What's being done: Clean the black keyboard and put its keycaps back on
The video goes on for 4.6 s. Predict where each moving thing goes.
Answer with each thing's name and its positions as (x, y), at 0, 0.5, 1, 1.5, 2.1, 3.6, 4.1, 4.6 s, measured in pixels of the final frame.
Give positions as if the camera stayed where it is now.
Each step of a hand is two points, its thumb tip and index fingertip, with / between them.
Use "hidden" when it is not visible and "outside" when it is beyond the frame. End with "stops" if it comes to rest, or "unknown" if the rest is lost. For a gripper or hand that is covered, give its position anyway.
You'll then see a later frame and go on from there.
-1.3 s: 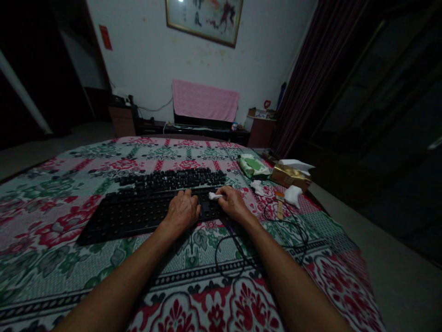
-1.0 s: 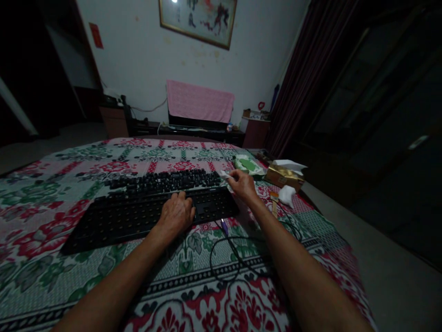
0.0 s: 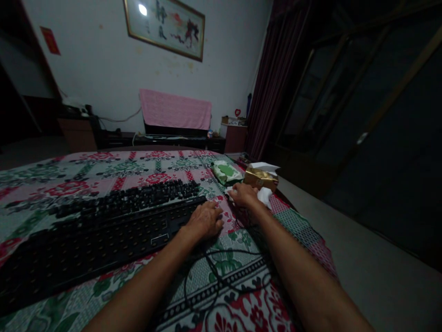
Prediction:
small twisted white wipe: (232, 194) (245, 198) stops
crumpled white wipe: (230, 193) (221, 185) (180, 197) (179, 201) (179, 206) (177, 204) (175, 200) (188, 202)
left hand: (223, 222)/(223, 215) (212, 207)/(212, 200) (177, 196)/(178, 198) (178, 200)/(179, 202) (181, 199)/(184, 205) (177, 201)/(180, 201) (180, 205)/(186, 203) (165, 215)/(169, 214)
right hand: (231, 191)/(233, 190) (223, 188)/(221, 187) (178, 205)/(174, 205) (177, 211)/(174, 209) (183, 200)/(184, 202) (185, 197)/(187, 201) (180, 201)/(180, 199) (198, 201)/(194, 200)

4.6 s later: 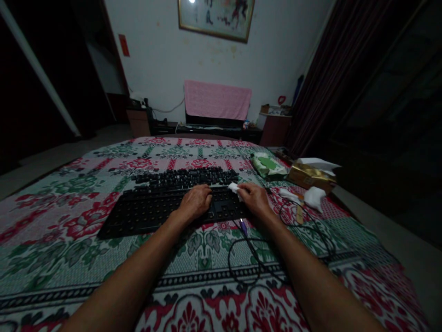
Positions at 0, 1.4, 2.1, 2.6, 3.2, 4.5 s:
crumpled white wipe: (234, 188) (239, 189) (241, 191) (244, 189) (240, 192) (236, 196)
right hand: (240, 189)/(237, 188) (246, 192)/(241, 191) (249, 193)/(244, 191) (251, 190)/(248, 192) (247, 195)/(242, 194) (244, 196)/(236, 196)

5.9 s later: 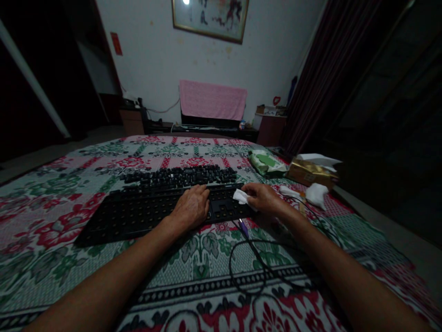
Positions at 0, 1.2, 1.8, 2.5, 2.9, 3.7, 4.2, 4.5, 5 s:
crumpled white wipe: (240, 196) (236, 200) (242, 192) (240, 185) (245, 189) (243, 191) (247, 201) (246, 193) (242, 202)
right hand: (250, 199)/(241, 194) (249, 205)/(237, 205) (252, 196)/(244, 196) (249, 187)/(242, 185) (253, 190)/(248, 190) (252, 195)/(245, 195) (257, 205)/(251, 204) (256, 196)/(248, 195) (252, 204)/(246, 204)

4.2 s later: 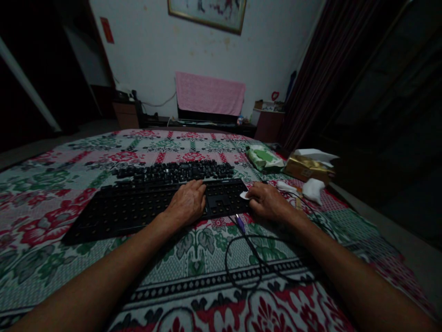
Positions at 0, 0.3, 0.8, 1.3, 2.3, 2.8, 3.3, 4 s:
crumpled white wipe: (244, 196) (243, 188) (239, 197) (233, 195) (239, 196) (241, 201) (249, 198) (244, 205)
right hand: (254, 200)/(248, 199) (253, 191)/(245, 190) (249, 198)/(243, 199) (243, 200)/(236, 198) (249, 196)/(242, 196) (249, 202)/(244, 205) (258, 196)/(254, 200) (251, 203)/(246, 207)

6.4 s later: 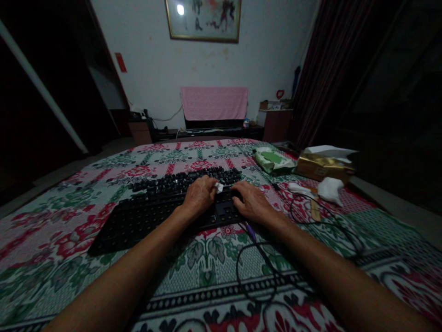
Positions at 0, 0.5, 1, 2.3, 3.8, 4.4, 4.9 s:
crumpled white wipe: (219, 187) (220, 190) (227, 190) (228, 197) (227, 202) (228, 212) (229, 217)
left hand: (214, 188)/(218, 186) (214, 189)/(216, 191) (222, 188)/(226, 187) (223, 195)/(229, 195) (220, 200)/(227, 202) (225, 210)/(226, 213) (224, 215)/(227, 217)

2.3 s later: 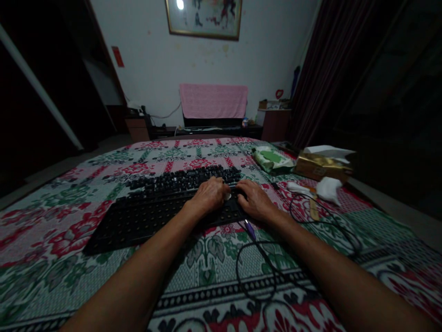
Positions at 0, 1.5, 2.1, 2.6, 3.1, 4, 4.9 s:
crumpled white wipe: (228, 196) (227, 201) (227, 211) (228, 215) (233, 216) (234, 217) (224, 204)
left hand: (222, 193)/(229, 193) (220, 198)/(227, 200) (225, 208)/(226, 212) (224, 213)/(227, 216) (230, 212)/(230, 215) (231, 216)/(232, 218) (221, 201)/(224, 202)

